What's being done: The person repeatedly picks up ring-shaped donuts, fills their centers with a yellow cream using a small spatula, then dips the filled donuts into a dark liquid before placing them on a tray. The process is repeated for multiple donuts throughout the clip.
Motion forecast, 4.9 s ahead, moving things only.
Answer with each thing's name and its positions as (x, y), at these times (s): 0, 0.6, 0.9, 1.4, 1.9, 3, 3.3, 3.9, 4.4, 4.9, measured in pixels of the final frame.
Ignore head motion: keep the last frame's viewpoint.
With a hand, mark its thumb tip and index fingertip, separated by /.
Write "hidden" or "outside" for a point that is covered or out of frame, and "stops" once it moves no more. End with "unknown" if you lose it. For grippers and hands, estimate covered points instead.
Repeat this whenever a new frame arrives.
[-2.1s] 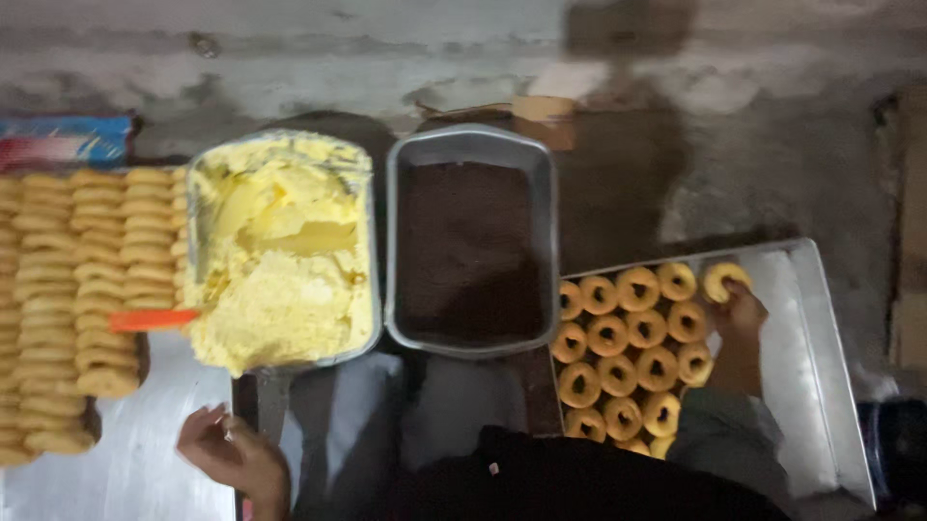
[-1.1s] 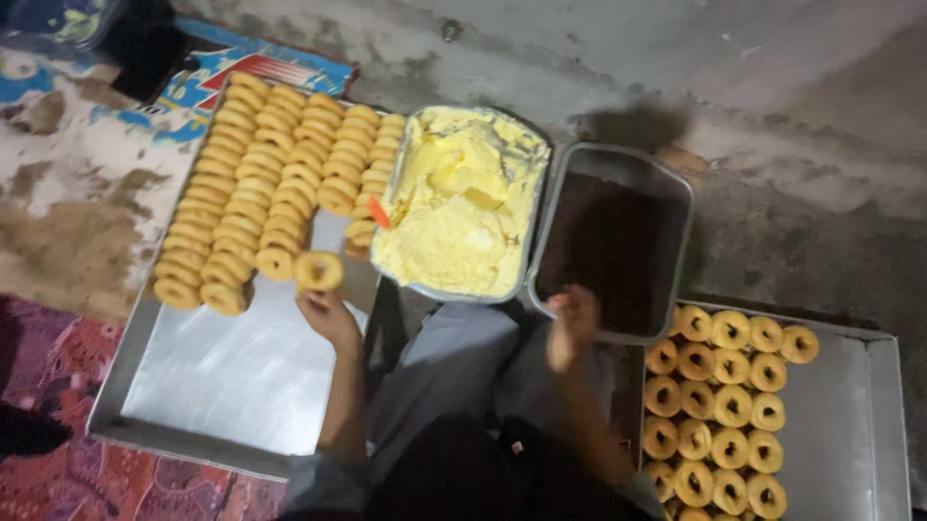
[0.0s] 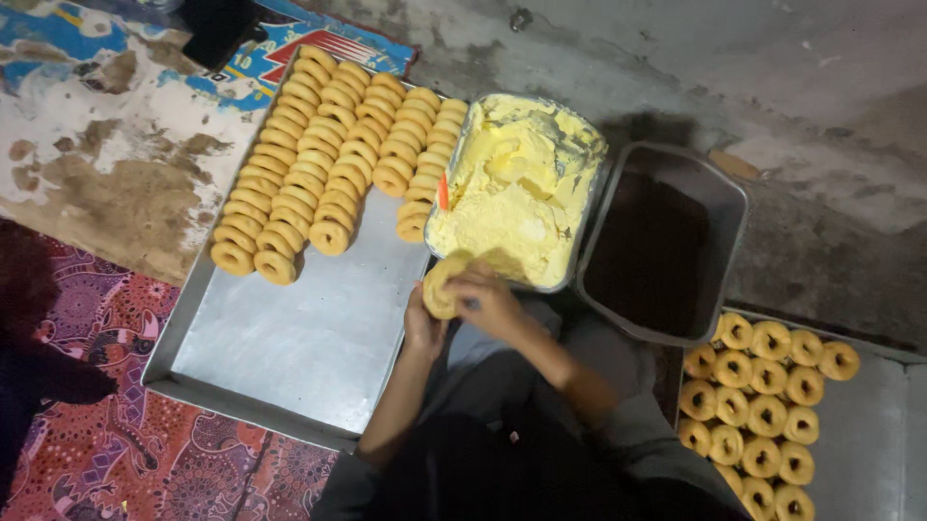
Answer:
ring donut: (455, 274) (513, 287) (641, 304) (656, 284) (811, 367) (832, 406) stops
ring donut: (437, 295) (496, 301) (622, 298) (649, 284) hidden hidden hidden hidden hidden hidden
ring donut: hidden hidden hidden hidden hidden (401, 217) (402, 262) (473, 306) (444, 291) (445, 256)
ring donut: hidden hidden hidden hidden hidden (397, 230) (387, 260) (441, 317) (414, 304) (419, 287)
left hand: (416, 284)/(440, 274) (484, 290)/(503, 281) (625, 298)/(620, 293) (623, 279)/(639, 281) (672, 301)/(679, 268) (399, 238)/(394, 209) (403, 264)/(382, 265) (426, 311)/(434, 294) (388, 292)/(424, 284) (386, 281)/(413, 270)
right hand: (463, 296)/(455, 284) (526, 305)/(521, 290) (636, 308)/(640, 300) (683, 310)/(690, 295) (813, 369)/(821, 363) (788, 339)/(820, 343) (581, 321)/(577, 309) (488, 320)/(485, 301) (450, 322)/(444, 290) (444, 276)/(435, 257)

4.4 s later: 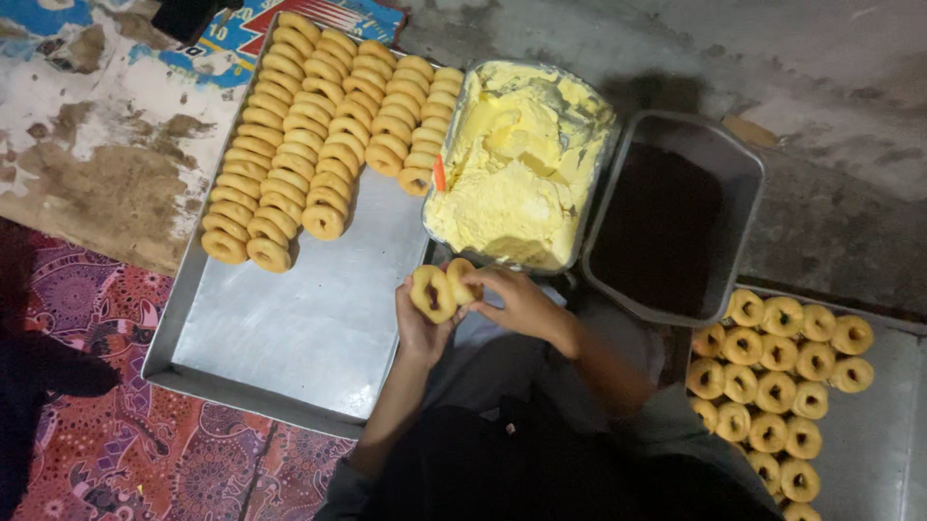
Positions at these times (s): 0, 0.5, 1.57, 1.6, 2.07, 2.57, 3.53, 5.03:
ring donut: (463, 281) (465, 243) (553, 259) (550, 261) (691, 276) (676, 259) (917, 380) (887, 362)
ring donut: (432, 292) (436, 273) (518, 276) (530, 279) (666, 243) (692, 267) hidden hidden
left hand: (405, 280)/(441, 271) (402, 267)/(429, 255) (500, 275)/(520, 263) (513, 275)/(534, 264) (664, 244)/(661, 227) (677, 258)/(693, 258) unknown
right hand: (470, 312)/(463, 280) (463, 263)/(453, 243) (560, 282)/(562, 264) (570, 285)/(572, 267) (718, 280)/(717, 270) (729, 273)/(748, 258) outside (485, 295)/(487, 275)

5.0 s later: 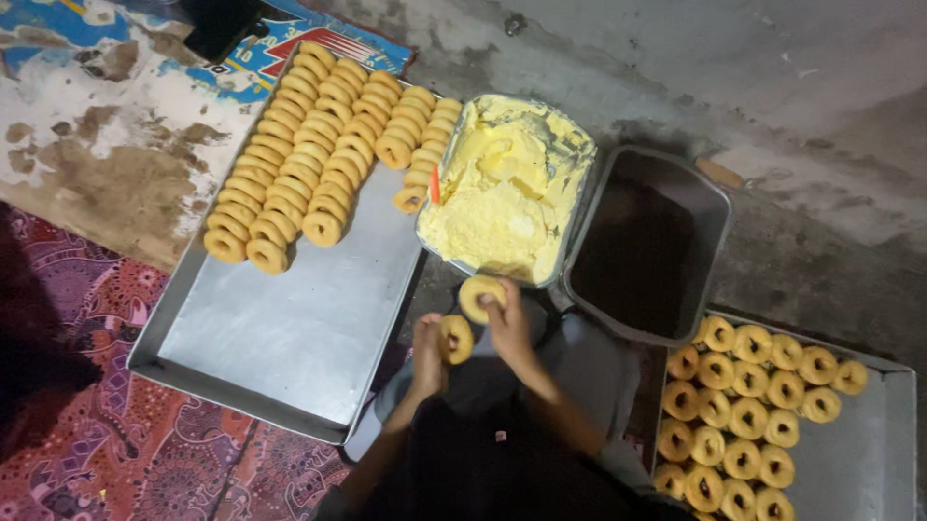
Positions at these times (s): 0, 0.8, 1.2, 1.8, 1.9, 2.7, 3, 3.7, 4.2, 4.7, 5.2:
orange spatula: (435, 187) (435, 187) (435, 187) (435, 187) (435, 187) (435, 187) (435, 187) (435, 187) (435, 187) (458, 176) (489, 199)
ring donut: (482, 298) (475, 241) (486, 242) (600, 279) (642, 303) (642, 284) (806, 381) (922, 418) (890, 393) stops
ring donut: (455, 339) (422, 286) (436, 285) (558, 313) (592, 311) (651, 291) hidden hidden hidden hidden hidden
left hand: (439, 319)/(444, 319) (399, 280)/(419, 270) (414, 285)/(431, 274) (542, 299)/(558, 298) (581, 305)/(588, 305) (633, 281)/(648, 285) (653, 302)/(652, 271) (556, 325)/(560, 317) (449, 303)/(438, 299) (474, 285)/(463, 269) (479, 291)/(463, 270)
right hand: (476, 308)/(479, 289) (460, 262)/(453, 247) (473, 266)/(465, 253) (604, 298)/(609, 286) (638, 304)/(645, 297) (692, 297)/(712, 284) (814, 395)/(813, 383) outside/(926, 420) (667, 328)/(685, 322) (448, 213)/(445, 193) (493, 206)/(499, 208)

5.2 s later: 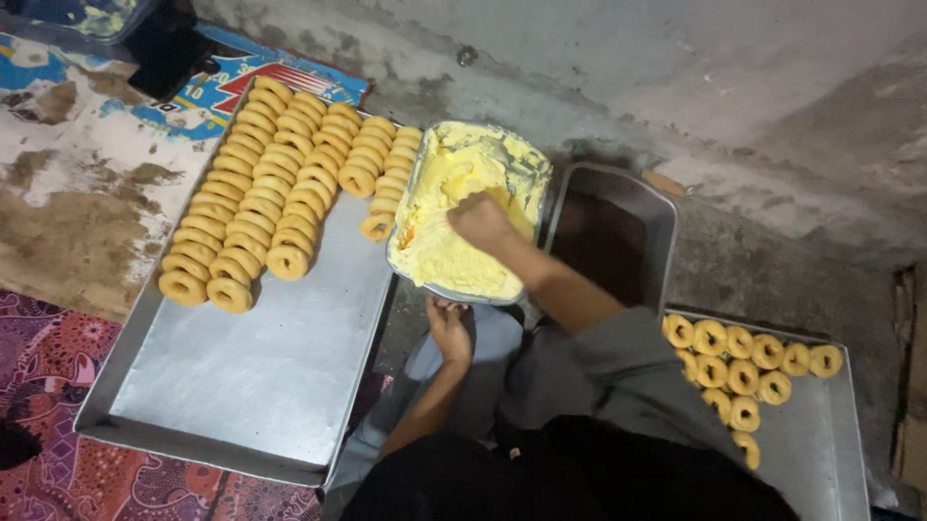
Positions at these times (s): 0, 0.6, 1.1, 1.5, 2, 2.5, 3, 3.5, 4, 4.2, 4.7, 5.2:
orange spatula: (458, 211) (523, 237) (503, 243) (500, 248) (517, 218) (504, 274) (506, 268) (453, 280) (409, 237) (391, 219) stops
ring donut: hidden hidden hidden hidden hidden hidden hidden (282, 248) (282, 248) (282, 239) (435, 304) (456, 249)
ring donut: (287, 262) (287, 262) (287, 262) (287, 262) (287, 262) (287, 262) (287, 262) (287, 262) (287, 262) (277, 253) (393, 318) (410, 319)
left hand: (454, 303)/(436, 285) (459, 302)/(431, 285) (459, 302)/(435, 285) (457, 301)/(434, 285) (452, 303)/(431, 286) (449, 301)/(431, 283) (444, 301)/(436, 283) (417, 333)/(416, 317) (285, 263)/(236, 257) (305, 259)/(275, 248) (390, 314)/(382, 306) (383, 307)/(405, 300)
right hand: (461, 219)/(467, 220) (532, 248)/(546, 250) (516, 247)/(518, 266) (514, 256)/(517, 273) (547, 268)/(541, 254) (519, 315)/(512, 287) (525, 321)/(519, 289) (486, 301)/(479, 290) (358, 230)/(347, 193) (394, 261)/(396, 226) (436, 305)/(430, 296) (444, 271)/(440, 252)

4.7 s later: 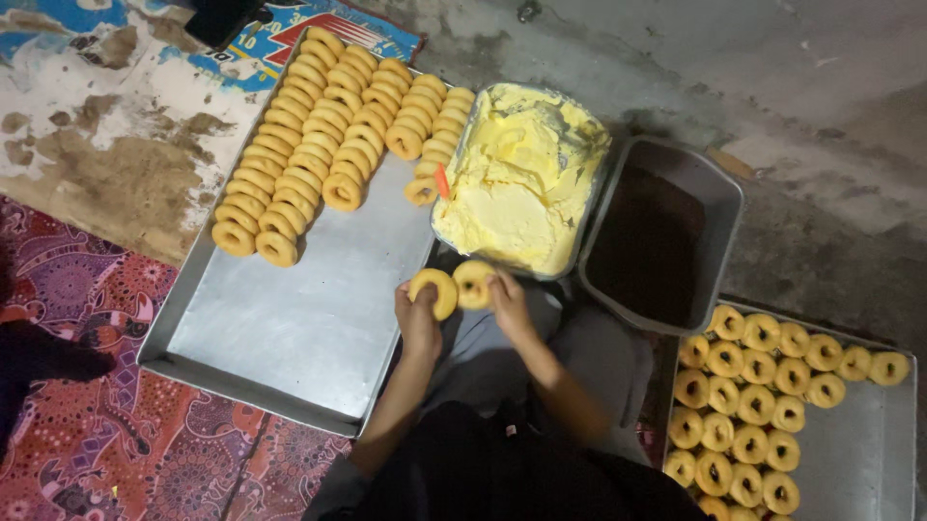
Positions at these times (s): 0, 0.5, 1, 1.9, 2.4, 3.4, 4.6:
ring donut: (475, 284) (501, 228) (501, 223) (503, 231) (519, 292) (688, 286) (915, 448)
ring donut: (432, 294) (449, 297) (444, 282) (452, 279) (492, 287) (637, 266) hidden
left hand: (430, 290)/(422, 282) (423, 283)/(444, 277) (418, 278)/(439, 265) (432, 281)/(445, 267) (482, 296)/(492, 293) (633, 271)/(630, 269) (615, 302)/(623, 288)
right hand: (476, 284)/(470, 274) (487, 250)/(484, 231) (489, 246)/(485, 236) (492, 245)/(483, 231) (514, 307)/(523, 289) (666, 296)/(668, 284) (911, 457)/(907, 446)

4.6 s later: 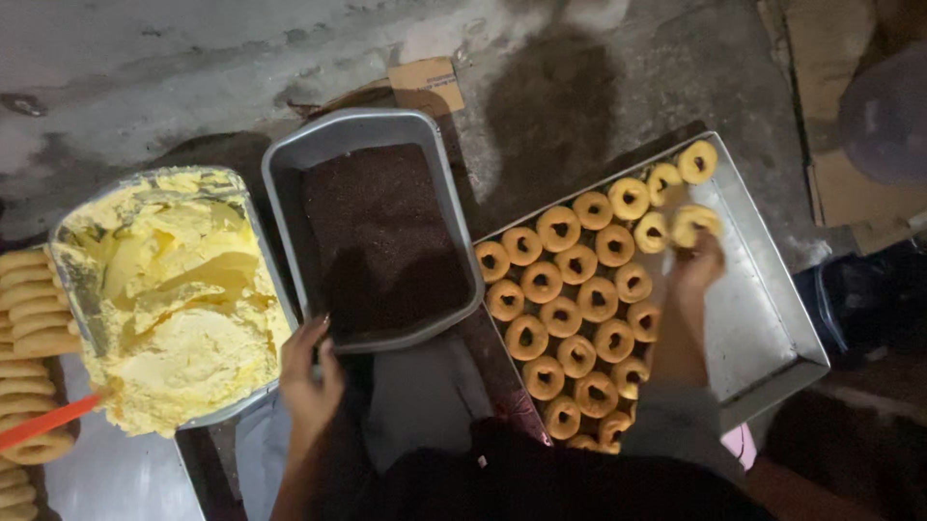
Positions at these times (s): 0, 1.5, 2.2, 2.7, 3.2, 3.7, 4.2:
ring donut: (695, 227) (640, 217) stops
ring donut: hidden outside (255, 442) (158, 489) (145, 369) (131, 453) (129, 375)
ring donut: hidden outside (247, 482) (177, 487) (138, 492) (157, 459) (159, 432)
left hand: (324, 341)/(320, 323) (54, 405)/outside (210, 481)/(221, 464) (141, 484)/(169, 457) (110, 503)/(124, 475) (123, 467)/(147, 431) (139, 456)/(148, 424)
right hand: (702, 230)/(697, 220) (340, 322)/(343, 303) (246, 434)/(240, 425) outside (164, 385)/(139, 380) (167, 443)/(140, 443) (153, 402)/(129, 407)

